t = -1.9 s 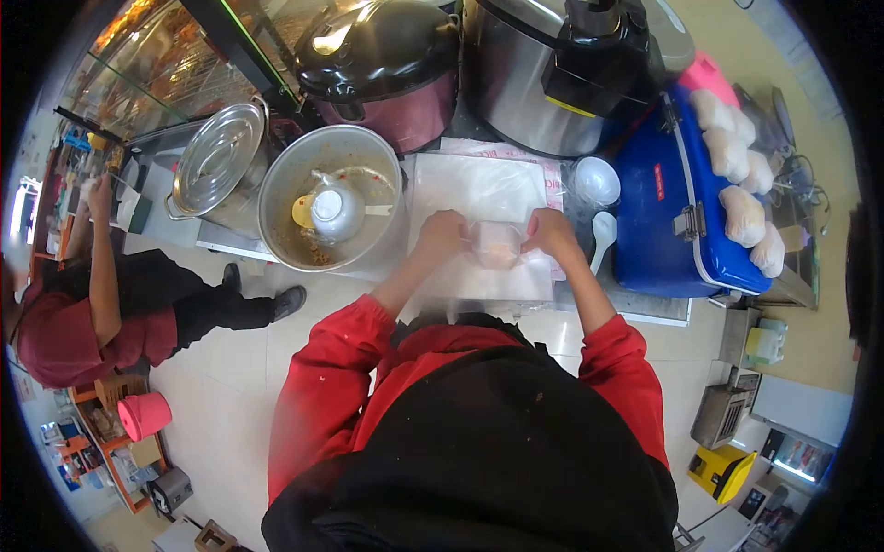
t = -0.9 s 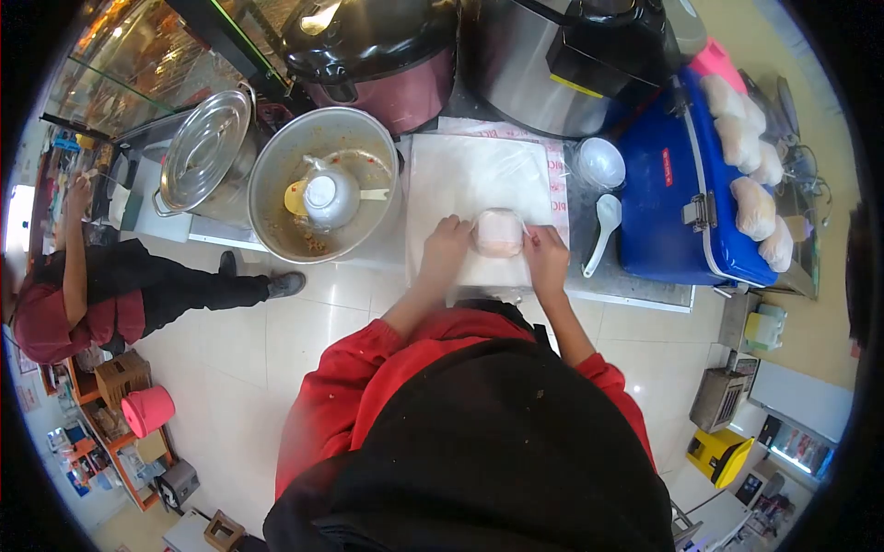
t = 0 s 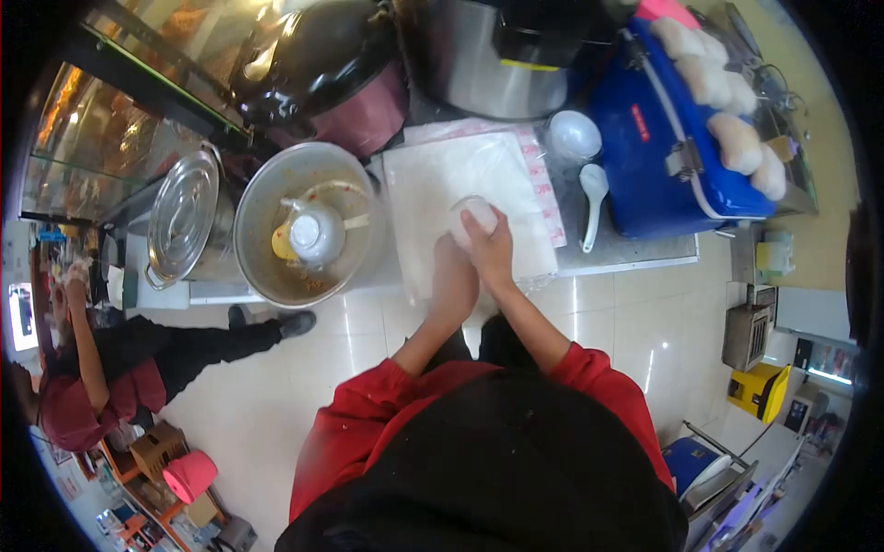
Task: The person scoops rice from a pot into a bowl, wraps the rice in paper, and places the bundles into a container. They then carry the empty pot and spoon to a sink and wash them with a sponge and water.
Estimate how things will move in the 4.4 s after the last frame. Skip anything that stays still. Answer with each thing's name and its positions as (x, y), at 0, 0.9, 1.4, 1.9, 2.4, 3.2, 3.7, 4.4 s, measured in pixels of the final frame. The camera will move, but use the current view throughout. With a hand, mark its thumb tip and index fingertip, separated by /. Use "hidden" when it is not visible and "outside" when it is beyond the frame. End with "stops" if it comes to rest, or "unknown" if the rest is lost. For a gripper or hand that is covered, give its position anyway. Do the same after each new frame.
paper-wrapped rice bundle: (472, 221) (825, 299) (813, 176) (784, 106) (732, 27) (713, 6) outside (778, 67)
left hand: (468, 263)/(463, 238) (826, 311)/(826, 277) (815, 178)/(803, 151) (787, 103)/(766, 88) (735, 21)/(710, 10) (731, 5)/outside outside (798, 76)/(787, 74)
right hand: (467, 216)/(487, 209) (817, 315)/(837, 281) (811, 188)/(818, 160) (787, 118)/(786, 87) outside outside outside outside

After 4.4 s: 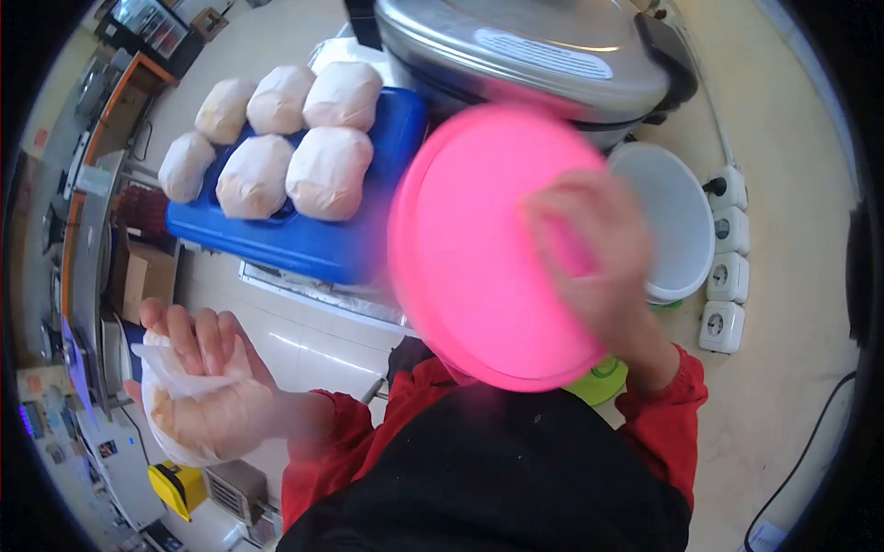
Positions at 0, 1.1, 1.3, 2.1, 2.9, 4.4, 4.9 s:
paper-wrapped rice bundle: (200, 403) (466, 253) (453, 249) (441, 247) stops
pink round lid: (508, 248) (608, 360) stops
white paper-wrapped rice bundle: (596, 222) (596, 222) (602, 216) (549, 285) (536, 305) stops
white paper-wrapped rice bundle: (627, 227) (627, 227) (627, 227) (627, 227) (617, 235) (513, 232) (522, 225)
left hand: (125, 387)/(144, 315) (409, 195)/(444, 182) (395, 190)/(427, 180) (381, 195)/(422, 182) (388, 196)/(427, 180) (397, 200)/(419, 185) (382, 194)/(413, 183)
right hand: (542, 227)/(546, 201) (683, 286)/(688, 269) (599, 235)/(605, 199) (552, 324)/(555, 238) (611, 223)/(603, 212) (531, 261)/(511, 232) (604, 285)/(588, 249)

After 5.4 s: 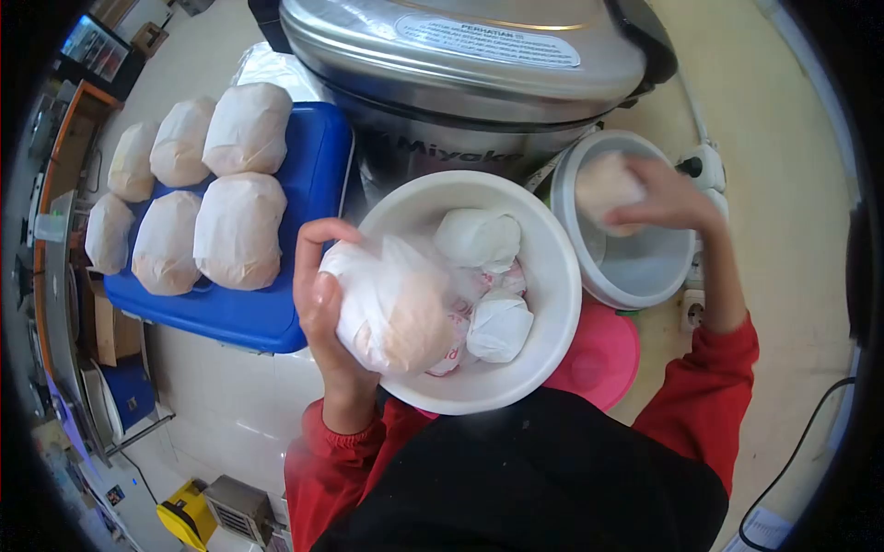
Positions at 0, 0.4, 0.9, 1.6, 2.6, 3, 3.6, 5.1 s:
paper-wrapped rice bundle: (391, 306) (349, 301) (394, 350) (541, 256) hidden hidden hidden hidden
orange-stained wrapped rice bundle: (608, 192) (458, 314) hidden hidden (436, 292) stops
paper-wrapped rice bundle: (167, 243) (167, 243) (167, 243) (167, 243) (167, 243) (165, 247) (173, 260) (511, 220)
paper-wrapped rice bundle: (239, 230) (239, 230) (239, 230) (239, 230) (239, 230) (239, 230) (300, 272) (595, 253)
left hand: (306, 270)/(354, 235) (285, 282)/(325, 233) (636, 345)/(487, 183) (599, 273)/(574, 242) (421, 113)/(428, 13) (153, 267)/(137, 230) (185, 293)/(127, 199) (582, 276)/(453, 97)
right hand: (612, 222)/(614, 176) (453, 341)/(450, 297) (689, 305)/(690, 290) (592, 374)/(599, 365) (659, 335)/(662, 314) (243, 229)/(300, 154) (314, 339)/(278, 230) (648, 185)/(589, 137)

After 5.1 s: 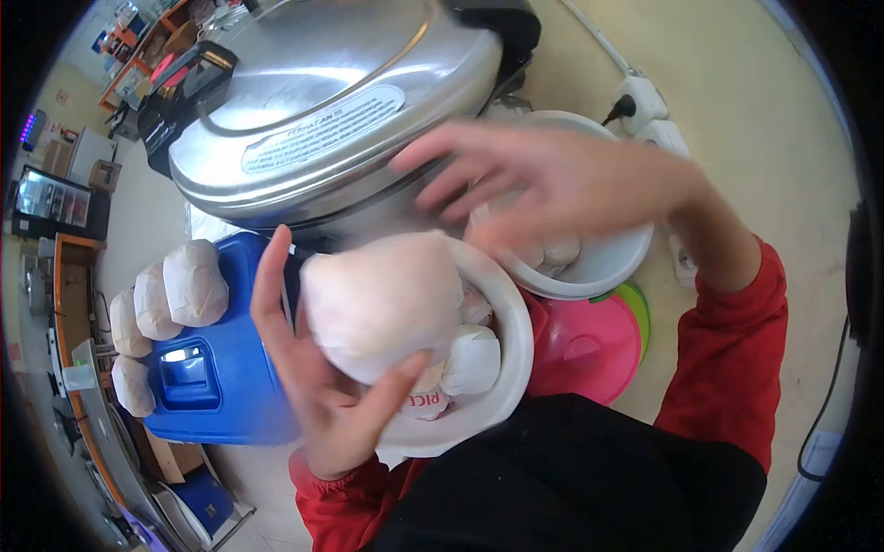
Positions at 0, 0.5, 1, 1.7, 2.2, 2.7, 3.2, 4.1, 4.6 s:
paper-wrapped rice bundle: (133, 385) (133, 385) (133, 385) (131, 387) (185, 440) (553, 206) (549, 243) hidden hidden
paper-wrapped rice bundle: (156, 302) (156, 302) (156, 302) (156, 302) (156, 302) (156, 302) (156, 302) (136, 351) (250, 342)
paper-wrapped rice bundle: (383, 304) (516, 186) (524, 193) hidden hidden (522, 203) stops
left hand: (427, 354)/(276, 240) (424, 403)/(233, 312) (201, 447)/(129, 439) (143, 385)/(114, 380) (208, 426)/(123, 430) (251, 405)/(137, 371) (166, 382)/(113, 362) (165, 372)/(112, 317) (295, 395)/(125, 344)
right hand: (465, 234)/(427, 186) (523, 152)/(509, 172) (524, 173)/(527, 183) (509, 136)/(527, 131) (306, 484)/(233, 314) (544, 205)/(549, 182) (563, 266)/(541, 240) (204, 354)/(176, 285) (232, 435)/(252, 330)

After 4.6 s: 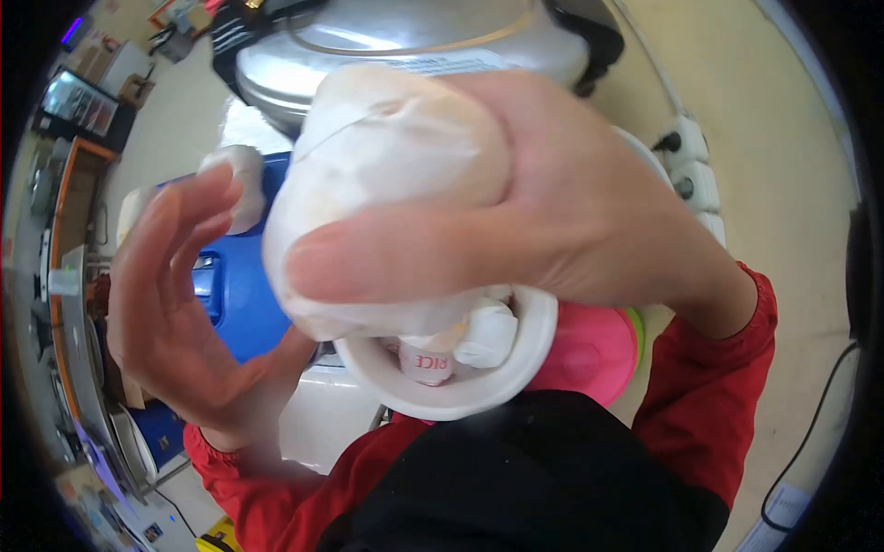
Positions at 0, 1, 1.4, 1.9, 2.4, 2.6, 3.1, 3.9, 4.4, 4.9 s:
orange-stained wrapped rice bundle: (435, 338) (435, 338) (435, 338) (435, 338) (435, 338) (435, 338) (435, 338) (435, 338) (439, 313) (557, 257)
yellow-stained wrapped rice bundle: (134, 211) (134, 211) (134, 211) (139, 218) (135, 218) (136, 229) (523, 218) (565, 225) stops
paper-wrapped rice bundle: (387, 200) (598, 227) (597, 215) (597, 215) (597, 215) (597, 215) (597, 215) hidden hidden hidden
paper-wrapped rice bundle: (235, 186) (235, 186) (235, 186) (226, 204) (360, 239) (627, 222) (603, 248) (612, 248) stops
left hand: (355, 305)/(188, 176) (401, 352)/(418, 270) (426, 362)/(410, 257) (150, 222)/(120, 200) (152, 229)/(124, 199) (166, 253)/(112, 193) (494, 288)/(523, 134) (517, 306)/(550, 199) (423, 358)/(435, 268) (480, 319)/(516, 183)
right hand: (340, 299)/(350, 210) (604, 242)/(585, 204) (595, 203)/(583, 168) (182, 208)/(214, 154) (401, 314)/(359, 207) (624, 268)/(615, 188) (617, 256)/(604, 215) (557, 241)/(552, 204) (539, 230)/(539, 203) (545, 301)/(517, 201)

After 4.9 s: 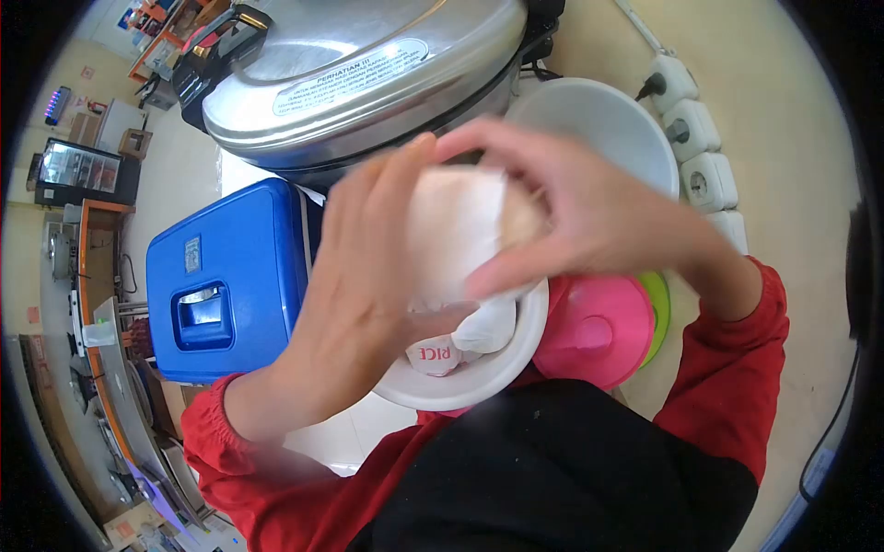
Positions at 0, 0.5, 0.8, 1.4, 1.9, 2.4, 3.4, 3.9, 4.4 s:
pink round lid: (594, 328) (594, 328) (594, 328) (594, 328) (594, 328) (594, 328) (558, 363) (437, 294) (444, 302)
white paper-wrapped rice bundle: (485, 324) (485, 324) (491, 325) (324, 349) (598, 170) (559, 197) stops
white paper-wrapped rice bundle: (436, 244) (436, 244) (436, 244) (473, 266) (570, 191) (610, 160) stops
orange-stained wrapped rice bundle: (470, 228) (550, 156) stops
left hand: (447, 303)/(423, 162) (478, 370)/(491, 291) (489, 354)/(502, 290) (397, 417)/(280, 263) (604, 208)/(596, 129) (573, 217)/(575, 155) (213, 381)/(188, 185) (408, 265)/(381, 213) (412, 310)/(397, 248)
right hand: (484, 277)/(449, 178) (541, 158)/(550, 142) (510, 153)/(504, 128) (501, 274)/(466, 242) (610, 170)/(588, 130) (635, 338)/(632, 296) (548, 349)/(536, 342) (397, 309)/(396, 293) (428, 304)/(430, 273)

